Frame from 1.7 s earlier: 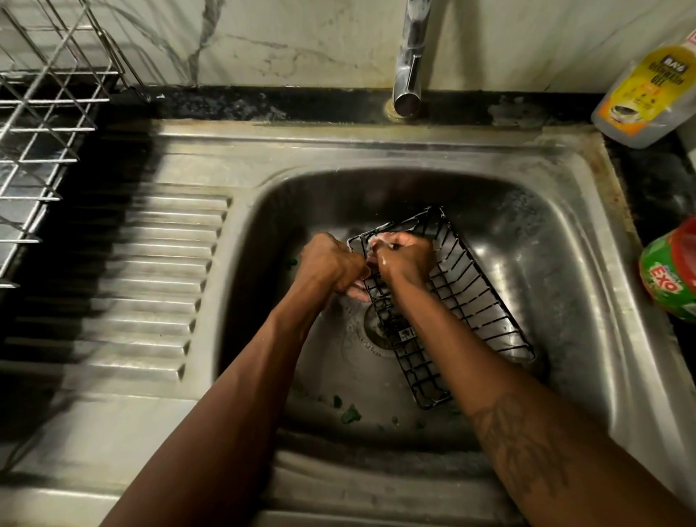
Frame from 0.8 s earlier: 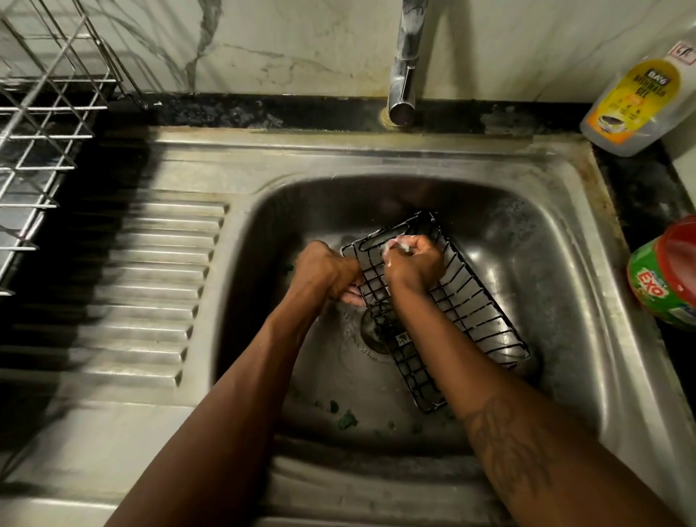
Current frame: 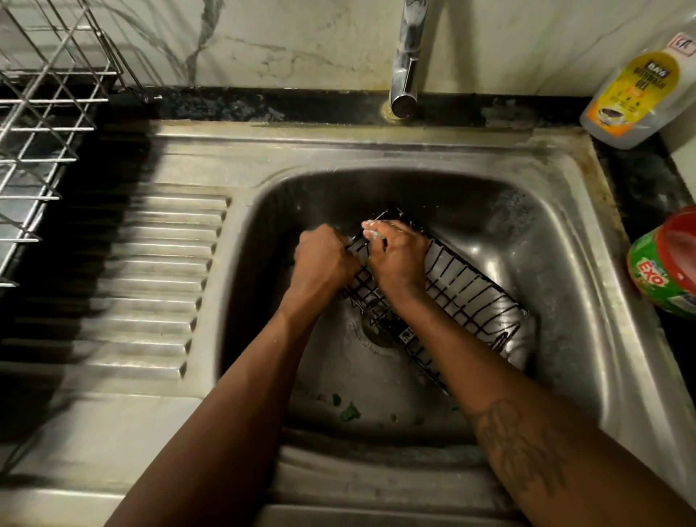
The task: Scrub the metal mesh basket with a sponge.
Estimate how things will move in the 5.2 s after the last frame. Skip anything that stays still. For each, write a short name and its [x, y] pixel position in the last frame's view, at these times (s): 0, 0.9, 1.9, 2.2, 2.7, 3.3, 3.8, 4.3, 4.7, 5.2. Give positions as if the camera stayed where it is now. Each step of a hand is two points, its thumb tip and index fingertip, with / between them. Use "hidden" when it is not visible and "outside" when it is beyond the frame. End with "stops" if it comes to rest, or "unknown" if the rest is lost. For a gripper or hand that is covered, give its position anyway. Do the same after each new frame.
black wire mesh basket: [435, 304] [429, 292] [429, 267] [437, 263] [435, 263] [431, 263] [434, 265] [437, 265] [429, 266] [430, 264]
small green soapy sponge: [373, 234] [397, 197] [365, 221] [340, 231] [388, 227] [376, 233] [383, 217] [370, 229] [404, 219] [427, 253]
left hand: [348, 254]/[347, 258] [355, 217]/[367, 226] [339, 221]/[349, 247] [345, 230]/[360, 258] [339, 225]/[349, 247] [339, 224]/[350, 249] [342, 220]/[351, 253] [339, 222]/[340, 252] [338, 221]/[349, 248] [337, 225]/[337, 254]
right hand: [382, 232]/[372, 221] [398, 204]/[388, 184] [379, 218]/[365, 210] [354, 246]/[342, 242] [408, 239]/[391, 195] [375, 226]/[364, 205] [398, 225]/[382, 226] [386, 243]/[373, 226] [425, 223]/[406, 212] [459, 269]/[446, 251]

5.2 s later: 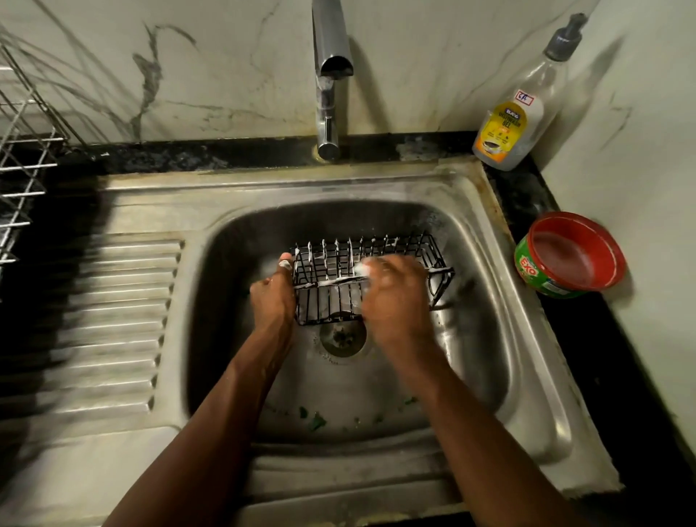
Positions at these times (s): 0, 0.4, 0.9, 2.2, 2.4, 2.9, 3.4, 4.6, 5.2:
black wire mesh basket: [370, 278] [372, 281] [369, 278] [368, 282] [370, 283] [349, 276] [386, 268] [356, 283] [344, 275]
small green soapy sponge: [363, 269] [322, 278] [364, 238] [426, 243] [427, 252] [419, 236] [380, 204] [334, 218] [336, 264]
left hand: [285, 253]/[288, 279] [288, 255]/[295, 279] [283, 252]/[288, 283] [286, 251]/[292, 278] [276, 262]/[279, 285] [380, 269]/[396, 261] [333, 205]/[370, 220] [303, 193]/[368, 214] [307, 188]/[360, 223]
right hand: [391, 280]/[379, 266] [332, 298]/[326, 278] [384, 242]/[371, 230] [439, 258]/[440, 242] [429, 268]/[439, 250] [441, 245]/[428, 237] [384, 222]/[379, 202] [349, 218]/[340, 220] [345, 263]/[333, 264]

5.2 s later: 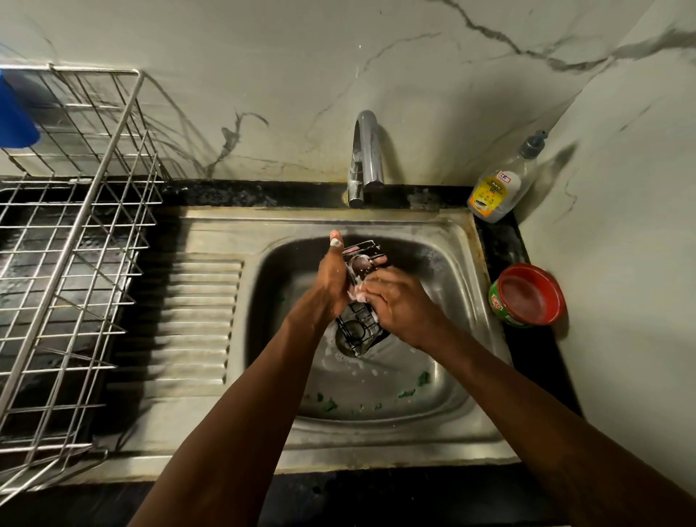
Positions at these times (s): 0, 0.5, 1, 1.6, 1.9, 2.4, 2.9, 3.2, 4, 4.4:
black wire mesh basket: [362, 298] [357, 289] [364, 281] [374, 297] [377, 311] [379, 321] [374, 333] [373, 314] [370, 303] [369, 304]
small green soapy sponge: [359, 293] [377, 281] [380, 263] [350, 240] [327, 284] [333, 280] [363, 291] [382, 284] [407, 309] [427, 282]
left hand: [341, 235]/[376, 259] [309, 235]/[348, 250] [306, 242]/[346, 250] [315, 262]/[341, 263] [311, 284]/[338, 281] [326, 273]/[346, 281] [325, 276]/[343, 280] [322, 284]/[332, 277] [322, 286]/[325, 279] [316, 299]/[318, 296]
right hand: [366, 293]/[357, 293] [392, 286]/[378, 281] [393, 264]/[386, 257] [360, 245]/[354, 238] [334, 286]/[328, 286] [346, 274]/[339, 273] [377, 295]/[364, 289] [388, 294]/[377, 288] [428, 318]/[416, 306] [430, 290]/[438, 279]

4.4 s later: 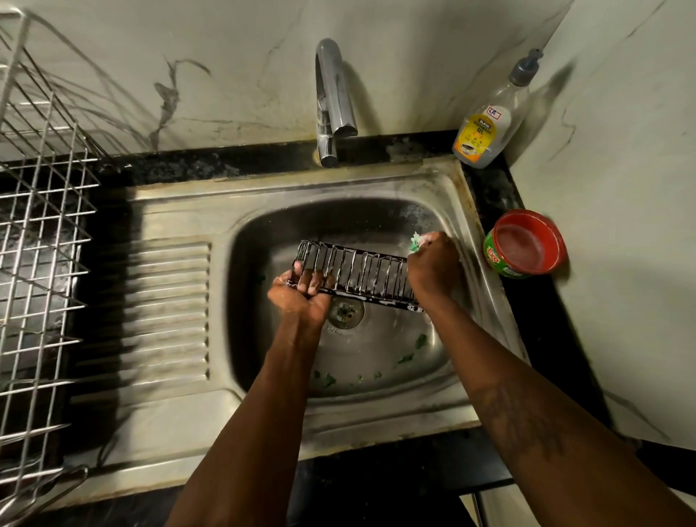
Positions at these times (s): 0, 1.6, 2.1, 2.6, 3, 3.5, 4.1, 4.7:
black wire mesh basket: [357, 274] [365, 284] [365, 287] [365, 283] [366, 282] [362, 285] [364, 284] [358, 285]
small green soapy sponge: [416, 242] [302, 269] [324, 293] [349, 298] [319, 293] [406, 284] [405, 300] [405, 238]
left hand: [298, 275]/[300, 272] [314, 300]/[310, 312] [308, 305]/[311, 312] [318, 282]/[319, 304] [318, 288]/[316, 303] stops
right hand: [420, 251]/[428, 237] [309, 269]/[306, 268] [339, 299]/[322, 289] [368, 299]/[358, 293] [333, 305]/[327, 290] [407, 290]/[411, 282] [410, 307]/[409, 295] [405, 245]/[406, 242]

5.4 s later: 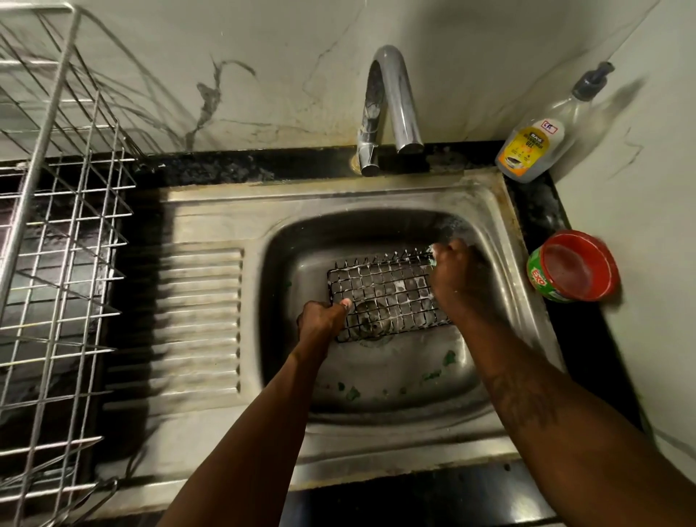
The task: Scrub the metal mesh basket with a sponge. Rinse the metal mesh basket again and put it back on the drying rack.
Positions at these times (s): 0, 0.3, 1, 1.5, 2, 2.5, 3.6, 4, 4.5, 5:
black wire mesh basket: [391, 296] [391, 297] [399, 303] [399, 303] [399, 303] [395, 296] [396, 277] [392, 279] [387, 280] [393, 294]
small green soapy sponge: [432, 255] [441, 287] [429, 280] [567, 260] stops
chrome faucet lever: [371, 154] [371, 154] [371, 154] [371, 154] [371, 154] [351, 164] [348, 170] stops
left hand: [349, 298]/[342, 316] [351, 296]/[341, 318] [375, 274]/[378, 288] [476, 238]/[461, 242] [387, 195]/[370, 209] [362, 172]/[369, 188] [327, 265]/[332, 266] [329, 272]/[325, 260] [335, 281]/[326, 261] [351, 265]/[355, 261]
right hand: [443, 263]/[439, 257] [451, 313]/[451, 298] [443, 285]/[442, 284] [573, 266]/[579, 259] [445, 247]/[436, 238] [393, 270]/[403, 252] [410, 309]/[397, 283] [385, 297]/[393, 290] [372, 282]/[379, 286] [381, 264]/[368, 254]

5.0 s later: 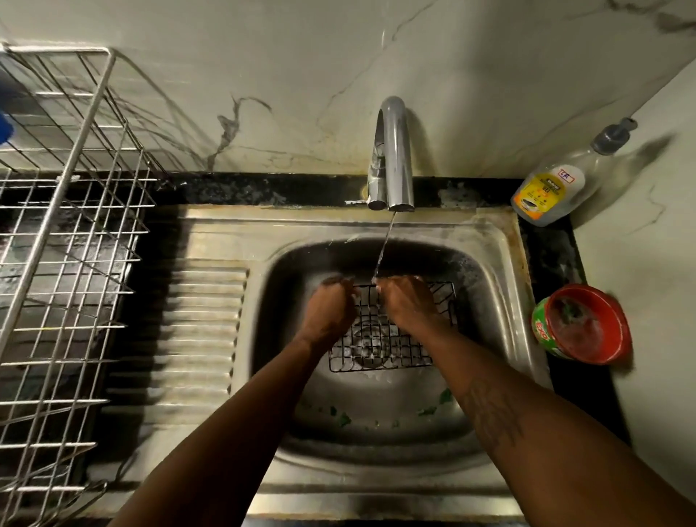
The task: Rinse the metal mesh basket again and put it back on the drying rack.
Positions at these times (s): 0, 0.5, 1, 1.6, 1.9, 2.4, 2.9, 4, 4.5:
black wire mesh basket: [391, 326] [376, 328] [363, 343] [360, 344] [370, 337] [367, 351] [367, 366] [386, 355] [385, 365]
left hand: [352, 293]/[358, 289] [337, 292]/[336, 301] [322, 312]/[319, 319] [360, 293]/[362, 299] [367, 288]/[369, 292] [368, 300]/[362, 305] [362, 305]/[358, 311] [341, 295]/[343, 296] [350, 301]/[351, 298]
right hand: [383, 294]/[372, 282] [386, 287]/[371, 279] [373, 299]/[367, 302] [374, 285]/[366, 282] [386, 280]/[370, 277] [384, 285]/[381, 280] [375, 300]/[362, 284] [397, 292]/[378, 283] [373, 289]/[360, 282]

